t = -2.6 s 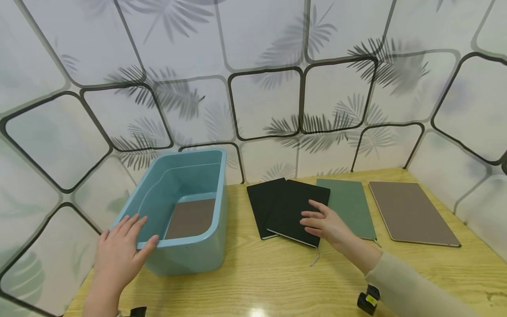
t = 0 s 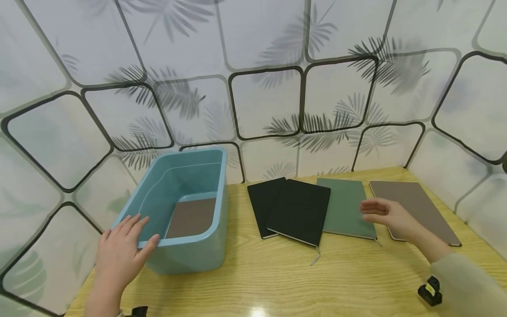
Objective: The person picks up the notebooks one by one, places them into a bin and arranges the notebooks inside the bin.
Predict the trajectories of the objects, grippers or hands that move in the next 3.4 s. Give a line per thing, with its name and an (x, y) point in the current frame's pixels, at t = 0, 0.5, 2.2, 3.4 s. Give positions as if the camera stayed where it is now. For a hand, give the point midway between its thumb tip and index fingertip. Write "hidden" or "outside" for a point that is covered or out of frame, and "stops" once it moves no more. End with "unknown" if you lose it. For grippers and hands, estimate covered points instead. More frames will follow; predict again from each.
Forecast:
right hand: (361, 209) (375, 209) (402, 212) (432, 212)

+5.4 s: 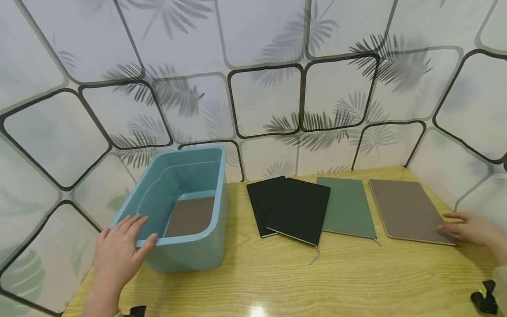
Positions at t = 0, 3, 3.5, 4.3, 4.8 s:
brown notebook: hidden hidden hidden (401, 198) (411, 196)

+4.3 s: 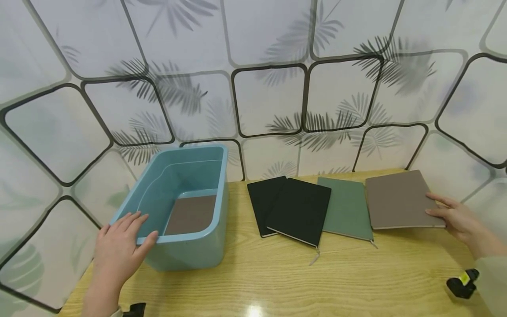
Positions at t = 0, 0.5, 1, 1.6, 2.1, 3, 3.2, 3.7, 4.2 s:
brown notebook: (402, 200) (412, 198) (413, 193) (401, 192) (387, 190) (361, 187) (353, 187) (334, 190) (320, 191)
right hand: (424, 200) (438, 198) (442, 199) (431, 197) (418, 195) (390, 193) (381, 193) (363, 194) (347, 193)

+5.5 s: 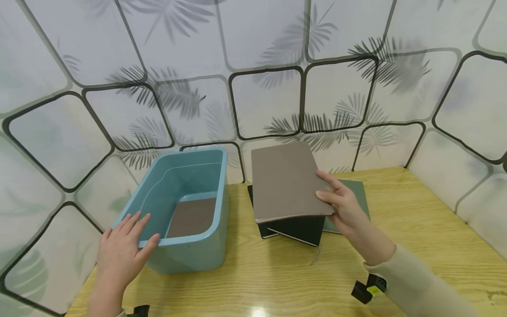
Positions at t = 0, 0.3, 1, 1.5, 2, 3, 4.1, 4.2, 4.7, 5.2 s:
brown notebook: (288, 180) (280, 178) (259, 174) (241, 173) (225, 177) (204, 183) (189, 186) (188, 187) (182, 189) (178, 190)
right hand: (316, 182) (308, 177) (290, 174) (274, 172) (256, 174) (227, 179) (204, 176) (202, 177) (194, 179) (189, 180)

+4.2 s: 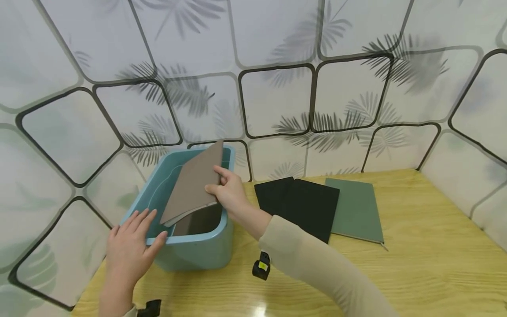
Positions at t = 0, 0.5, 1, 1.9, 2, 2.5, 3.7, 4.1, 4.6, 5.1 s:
brown notebook: (196, 185) (191, 187) (186, 188) (199, 216) stops
right hand: (210, 175) (203, 177) (197, 179) (205, 179) (207, 178) (218, 177) (254, 189) (260, 196) (267, 200) (280, 202)

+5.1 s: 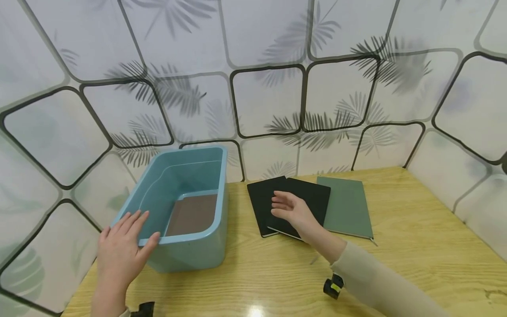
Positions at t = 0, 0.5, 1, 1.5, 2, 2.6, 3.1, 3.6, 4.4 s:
right hand: (272, 201) (282, 205) (291, 211) (294, 219) (304, 221) (312, 222) (314, 224) (318, 226) (320, 228)

